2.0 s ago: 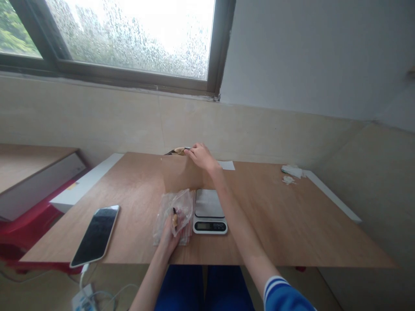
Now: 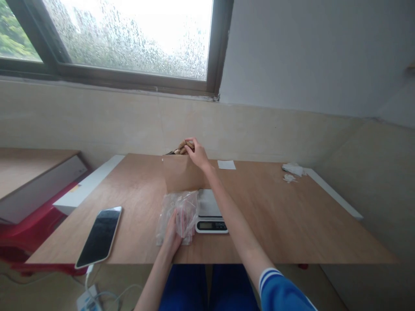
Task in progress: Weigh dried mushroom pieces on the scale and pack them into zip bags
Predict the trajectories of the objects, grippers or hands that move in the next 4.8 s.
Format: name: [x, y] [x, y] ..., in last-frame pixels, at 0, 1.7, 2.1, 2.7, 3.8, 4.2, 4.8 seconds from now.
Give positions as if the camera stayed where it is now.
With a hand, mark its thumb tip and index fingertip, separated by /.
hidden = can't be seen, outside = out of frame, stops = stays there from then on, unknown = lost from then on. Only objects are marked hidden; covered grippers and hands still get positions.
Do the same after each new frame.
clear zip bag with red seal: [185, 214] [187, 213] [190, 217] [192, 222] [177, 215] stops
left hand: [180, 209]/[182, 214] [180, 208]/[185, 213] [180, 207]/[185, 206] [185, 208]/[186, 206] [190, 213]/[193, 202] [185, 217]/[186, 205] [185, 217]/[186, 205]
right hand: [186, 146]/[186, 140] [194, 149]/[190, 147] [199, 196]/[199, 198] [204, 196]/[204, 193] [226, 229]/[216, 224] [225, 232]/[217, 225] [229, 233]/[216, 226]

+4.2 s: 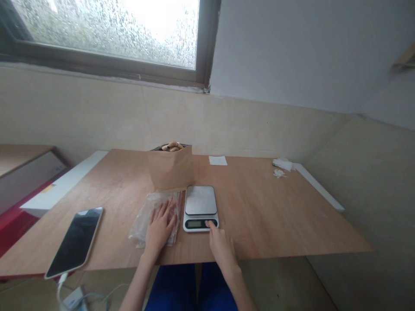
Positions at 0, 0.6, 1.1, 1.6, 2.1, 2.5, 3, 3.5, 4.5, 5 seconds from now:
curled brown dried mushroom piece: hidden hidden hidden hidden hidden hidden [174, 137] [207, 195] stops
left hand: [174, 215]/[175, 203] [174, 215]/[175, 203] [173, 210]/[176, 202] [171, 158]/[171, 146] [177, 148]/[177, 144] [176, 147]/[170, 146] [176, 140]/[173, 138] [207, 193]/[205, 190] [169, 148]/[167, 145] [172, 147]/[169, 146]
right hand: [214, 230]/[206, 223] [219, 230]/[205, 223] [240, 212]/[235, 204] stops

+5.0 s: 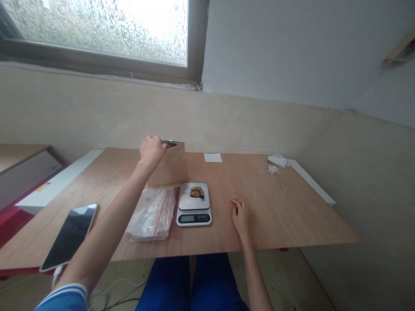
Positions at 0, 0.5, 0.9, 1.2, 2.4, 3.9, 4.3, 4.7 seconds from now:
pale tan dried mushroom piece: hidden hidden [169, 141] [189, 199] stops
long dried mushroom piece, tan with dark back: hidden hidden hidden hidden hidden [169, 139] [207, 198] [202, 212]
left hand: [165, 144]/[162, 144] [167, 143]/[166, 144] [171, 138]/[171, 139] [197, 194]/[194, 195] [192, 185]/[192, 183] [164, 137]/[166, 138] [201, 190]/[200, 193] [198, 206]/[197, 206]
right hand: [236, 208]/[230, 202] [236, 208]/[230, 202] [236, 208]/[231, 202] [236, 208]/[231, 202] [235, 207]/[230, 202] [236, 207]/[230, 202] [228, 204]/[220, 201] [208, 210]/[210, 202]

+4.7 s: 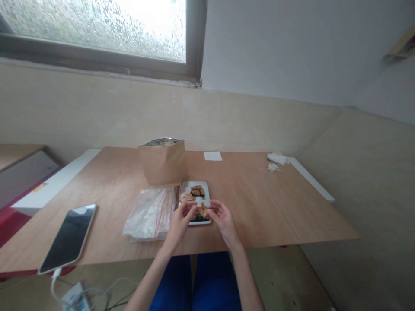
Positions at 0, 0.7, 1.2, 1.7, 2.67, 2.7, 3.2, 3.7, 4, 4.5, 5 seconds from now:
clear zip bag with red seal: [150, 213] [150, 213] [150, 213] [150, 209] [166, 197] [167, 197] [166, 198] [171, 198] [170, 195] [156, 200] [156, 201]
long dried mushroom piece, tan with dark back: [202, 211] [200, 200] [200, 200] [200, 200] [200, 200] [200, 200] [202, 201] [178, 206] [172, 206] [161, 207] [162, 211]
left hand: [198, 205]/[197, 205] [161, 213]/[159, 209] [160, 210]/[160, 210] [158, 210]/[157, 210] [156, 188]/[154, 191] [156, 188]/[154, 191] [157, 189]/[155, 191] [164, 190]/[162, 192] [170, 193]/[168, 196] [147, 191]/[143, 195] [146, 191]/[143, 195]
right hand: [208, 209]/[210, 201] [210, 197]/[210, 196] [199, 223]/[194, 225] [163, 224]/[164, 219] [205, 207]/[204, 200] [205, 207]/[204, 201] [211, 200]/[210, 201] [185, 198]/[184, 202] [175, 198]/[175, 204] [193, 194]/[185, 192] [187, 198]/[183, 197]

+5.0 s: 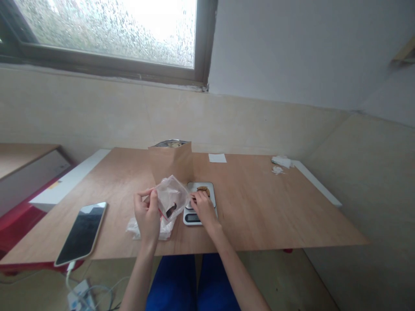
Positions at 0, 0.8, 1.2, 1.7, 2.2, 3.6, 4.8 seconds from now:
clear zip bag with red seal: [171, 198] [180, 199] [179, 205] [180, 203] [179, 203] [182, 203] [196, 211]
curled brown dried mushroom piece: [204, 191] [204, 191] [204, 191] [201, 192] [212, 188] [185, 203] [203, 222]
pale tan dried mushroom piece: [193, 198] [181, 198] [180, 198] [179, 198] [179, 200] [180, 203] [186, 212]
long dried mushroom piece, tan with dark back: [171, 210] hidden hidden [183, 208] [183, 210] hidden [193, 214]
left hand: [157, 189]/[154, 194] [178, 195]/[176, 195] [175, 196]/[173, 196] [169, 194]/[165, 195] [169, 193]/[165, 195] [172, 196]/[170, 197] [177, 195]/[182, 195]
right hand: [193, 198]/[190, 198] [177, 194]/[178, 194] [181, 196]/[179, 194] [202, 195]/[199, 188] [209, 187]/[210, 189] [186, 214]/[194, 195] [212, 202]/[207, 200]

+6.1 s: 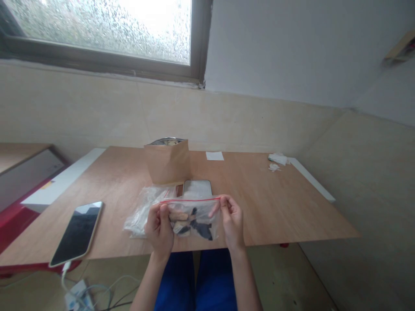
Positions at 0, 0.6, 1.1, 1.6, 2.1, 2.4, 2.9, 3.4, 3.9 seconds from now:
clear zip bag with red seal: [193, 219] [196, 211] [202, 208] [203, 210] [204, 211] [204, 211] [206, 209] [204, 211] [204, 213]
curled brown dried mushroom piece: [203, 230] [207, 221] [212, 216] [214, 221] [216, 221] [217, 220] [218, 217] [214, 219] [214, 223]
pale tan dried mushroom piece: [180, 217] [184, 208] [189, 207] [190, 209] [192, 211] [192, 211] [194, 210] [191, 212] [191, 212]
long dried mushroom piece, tan with dark back: [191, 221] [194, 213] [199, 211] [201, 213] [202, 213] [203, 212] [205, 211] [201, 213] [200, 216]
left hand: [164, 206]/[169, 209] [170, 198]/[172, 202] [174, 199]/[176, 199] [175, 197]/[178, 202] [183, 199]/[186, 201] [184, 201]/[184, 202] [185, 202]/[189, 202] [185, 204]/[185, 205] [185, 202]/[185, 208]
right hand: [222, 196]/[215, 201] [223, 196]/[217, 200] [232, 196]/[221, 202] [236, 197]/[224, 205] [229, 198]/[221, 203] [230, 198]/[224, 202] [232, 198]/[222, 201] [233, 199]/[219, 202] [231, 199]/[219, 206]

